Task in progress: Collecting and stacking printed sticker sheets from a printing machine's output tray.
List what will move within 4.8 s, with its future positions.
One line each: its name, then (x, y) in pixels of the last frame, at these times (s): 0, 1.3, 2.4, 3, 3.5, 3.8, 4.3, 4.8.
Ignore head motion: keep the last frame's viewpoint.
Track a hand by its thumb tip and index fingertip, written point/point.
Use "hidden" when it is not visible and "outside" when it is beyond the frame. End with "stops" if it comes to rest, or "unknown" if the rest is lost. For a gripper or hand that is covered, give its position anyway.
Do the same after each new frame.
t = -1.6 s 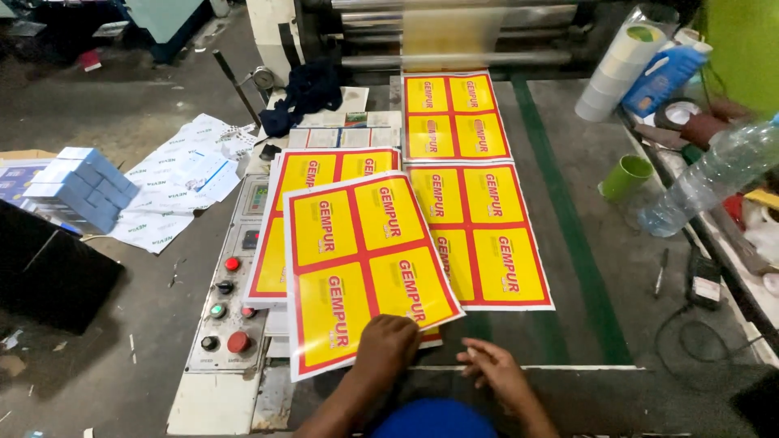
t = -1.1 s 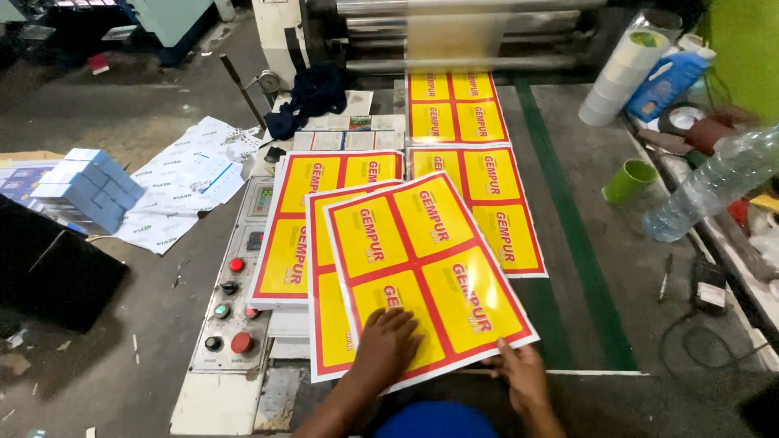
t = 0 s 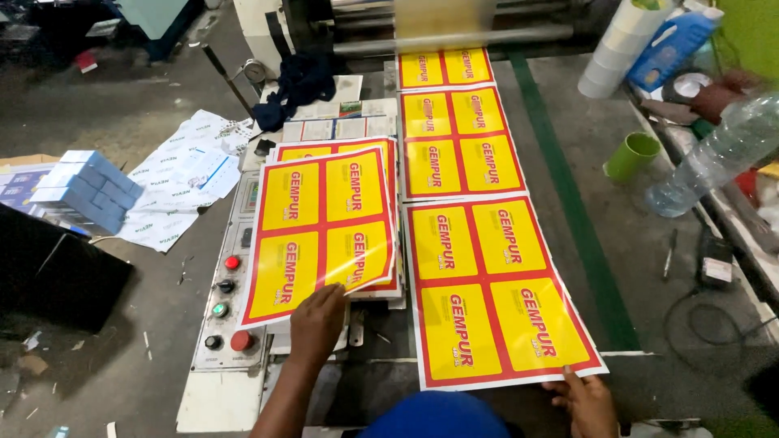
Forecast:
yellow and red GEMPUR sticker sheet: (489, 286) (436, 90) stops
yellow and red GEMPUR sticker sheet: (323, 229) (387, 272) (495, 293) (480, 260) (477, 220) stops
yellow and red GEMPUR sticker sheet: hidden (312, 196) (331, 222) (329, 236) (367, 259) (396, 268) (473, 277) (499, 291)
yellow and red GEMPUR sticker sheet: hidden hidden hidden hidden (263, 206) (263, 206) (263, 206) (329, 226)
left hand: (346, 303)/(345, 291) (446, 348)/(443, 326) (344, 285)/(340, 277) (358, 301)/(353, 291) (425, 336)/(422, 327) (448, 361)/(443, 343) (375, 301)/(360, 279) (353, 301)/(352, 291)
right hand: (568, 368)/(565, 365) (469, 330)/(463, 328) (567, 377)/(565, 372) (544, 335)/(541, 337) (484, 344)/(478, 335) (470, 341)/(464, 337) (548, 357)/(544, 354) (578, 378)/(576, 377)

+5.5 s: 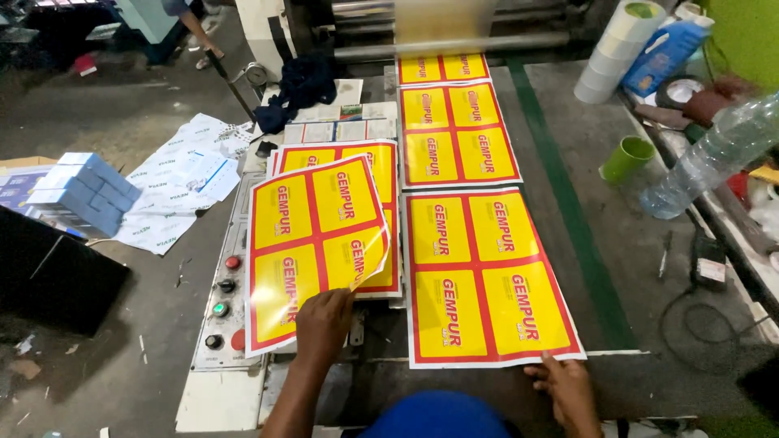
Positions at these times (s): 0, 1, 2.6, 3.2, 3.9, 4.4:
yellow and red GEMPUR sticker sheet: (481, 270) (464, 210) (475, 176) (509, 198) (528, 300) (486, 233)
left hand: (351, 297)/(347, 294) (376, 320)/(367, 304) (239, 339)/(219, 334) (484, 284)/(489, 246) (498, 393)/(516, 376) (480, 232)/(475, 183)
right hand: (547, 352)/(544, 354) (502, 274)/(497, 268) (518, 224)/(540, 214) (504, 265)/(506, 255) (589, 288)/(586, 283) (508, 281)/(505, 265)

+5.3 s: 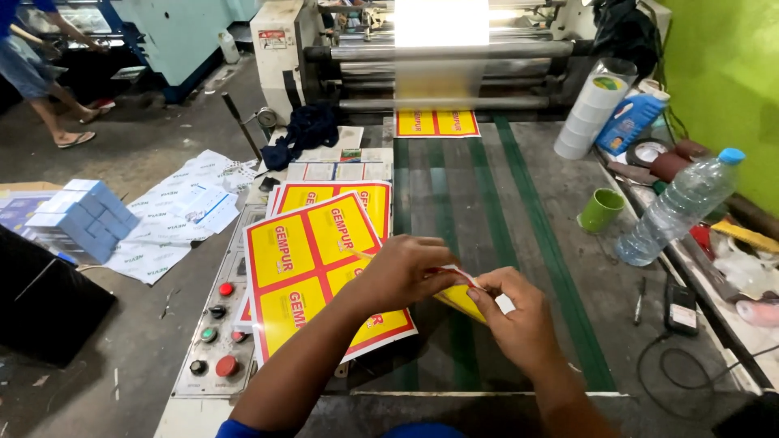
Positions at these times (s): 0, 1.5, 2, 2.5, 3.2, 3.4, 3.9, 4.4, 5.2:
yellow and red GEMPUR sticker sheet: (456, 292) (514, 266) (458, 259) (445, 277) (483, 219) (474, 206) (449, 178) (449, 164) (433, 171)
yellow and red GEMPUR sticker sheet: (316, 274) (316, 274) (316, 274) (316, 274) (316, 274) (332, 281) (326, 284) (328, 285) (373, 269)
left hand: (459, 286)/(455, 272) (450, 273)/(451, 265) (379, 191)/(374, 182) (375, 163)/(377, 158) (372, 320)/(367, 305) (379, 376)/(373, 335) (360, 363)/(359, 349) (367, 365)/(364, 354) (401, 348)/(399, 335)
right hand: (474, 291)/(478, 287) (541, 295)/(545, 296) (616, 309)/(613, 273) (575, 334)/(570, 330) (536, 300)/(532, 300) (519, 277)/(515, 276) (486, 245)/(480, 244) (480, 225)/(475, 226) (439, 344)/(429, 325)

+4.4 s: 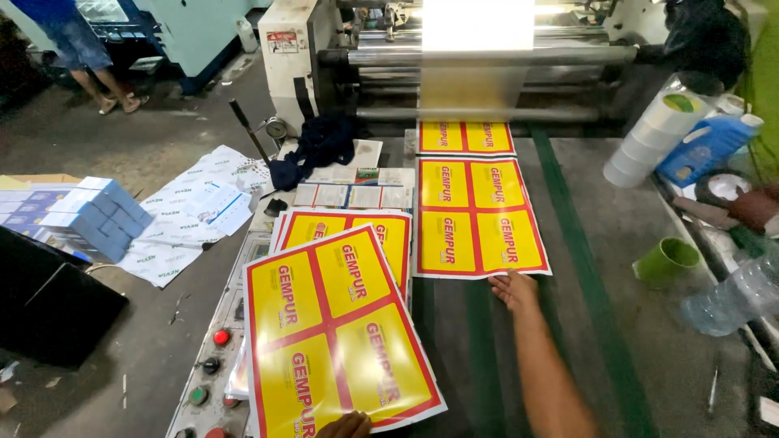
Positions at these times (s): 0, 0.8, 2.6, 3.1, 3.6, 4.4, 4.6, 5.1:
yellow and red GEMPUR sticker sheet: (477, 214) (468, 294) stops
yellow and red GEMPUR sticker sheet: (331, 331) (365, 368) hidden hidden outside outside outside outside
yellow and red GEMPUR sticker sheet: hidden (277, 358) (277, 358) (277, 358) (277, 358) (277, 358) (316, 343) (312, 353)
left hand: (369, 431)/(366, 418) (408, 427)/(407, 411) (181, 435)/outside (181, 433)/outside outside (349, 435)/(336, 394) (335, 423)/(337, 401) (328, 416)/(331, 399)
right hand: (509, 268)/(503, 268) (454, 429)/(443, 397) unknown

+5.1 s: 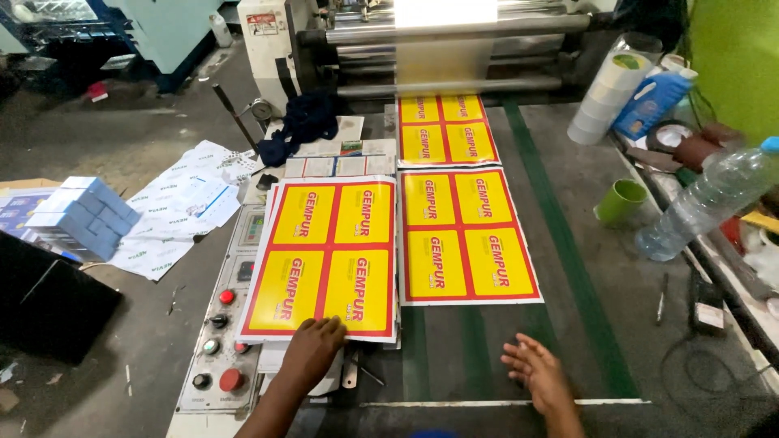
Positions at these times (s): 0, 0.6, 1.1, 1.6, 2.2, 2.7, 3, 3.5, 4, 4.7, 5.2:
yellow and red GEMPUR sticker sheet: (329, 252) (330, 251) (374, 276) (462, 286) (473, 299) (432, 130) stops
yellow and red GEMPUR sticker sheet: hidden hidden hidden (347, 266) (318, 272) (319, 283) (352, 301) (408, 305) (488, 311) (487, 318) (484, 316)
yellow and red GEMPUR sticker sheet: hidden hidden hidden hidden hidden hidden (312, 203) (312, 203) (328, 257) (325, 255) (334, 266)
left hand: (339, 341)/(340, 328) (319, 301)/(314, 302) (418, 369)/(421, 352) (363, 338)/(344, 318) (355, 354)/(351, 330) (354, 350)/(354, 334) (407, 373)/(409, 355) (371, 344)/(364, 324) (352, 352)/(346, 335) (322, 307)/(319, 299) (354, 344)/(349, 340)
right hand: (525, 343)/(520, 336) (487, 358)/(479, 352) (442, 349)/(436, 349) (532, 367)/(528, 363) (550, 382)/(549, 380) (544, 352)/(540, 354) (481, 369)/(475, 359) (501, 369)/(497, 367) (573, 400)/(569, 397) (580, 408)/(577, 409) (577, 410)/(573, 412)

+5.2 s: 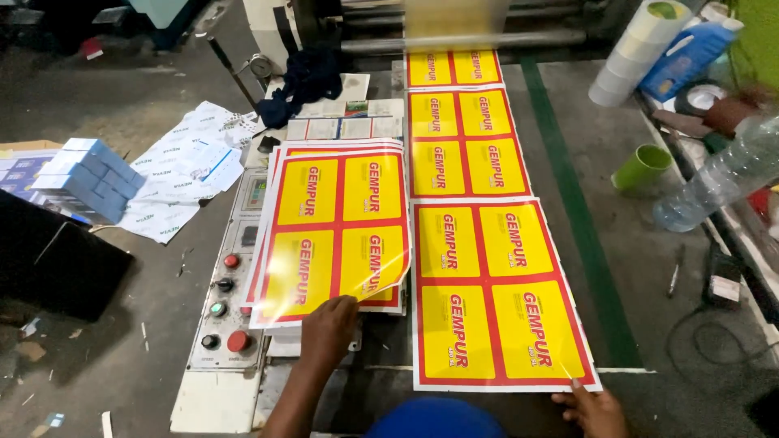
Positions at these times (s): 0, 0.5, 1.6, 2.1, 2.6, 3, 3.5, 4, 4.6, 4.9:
yellow and red GEMPUR sticker sheet: (489, 286) (478, 265) (451, 155) stops
yellow and red GEMPUR sticker sheet: (337, 231) (335, 236) (389, 275) (445, 284) (492, 292) (493, 293) (491, 291) (483, 264) (479, 219) (479, 219)
yellow and red GEMPUR sticker sheet: hidden hidden (334, 218) (334, 218) (334, 218) (334, 218) (334, 218) (336, 224) (353, 236) (386, 263)
left hand: (356, 309)/(351, 304) (362, 306)/(360, 303) (347, 320)/(343, 308) (221, 326)/(203, 331) (219, 333)/(205, 334) (218, 333)/(204, 334) (334, 306)/(324, 288) (360, 314)/(356, 302) (387, 319)/(385, 309) (441, 356)/(437, 342)
right hand: (577, 379)/(572, 380) (560, 347)/(555, 348) (494, 338)/(492, 328) unknown

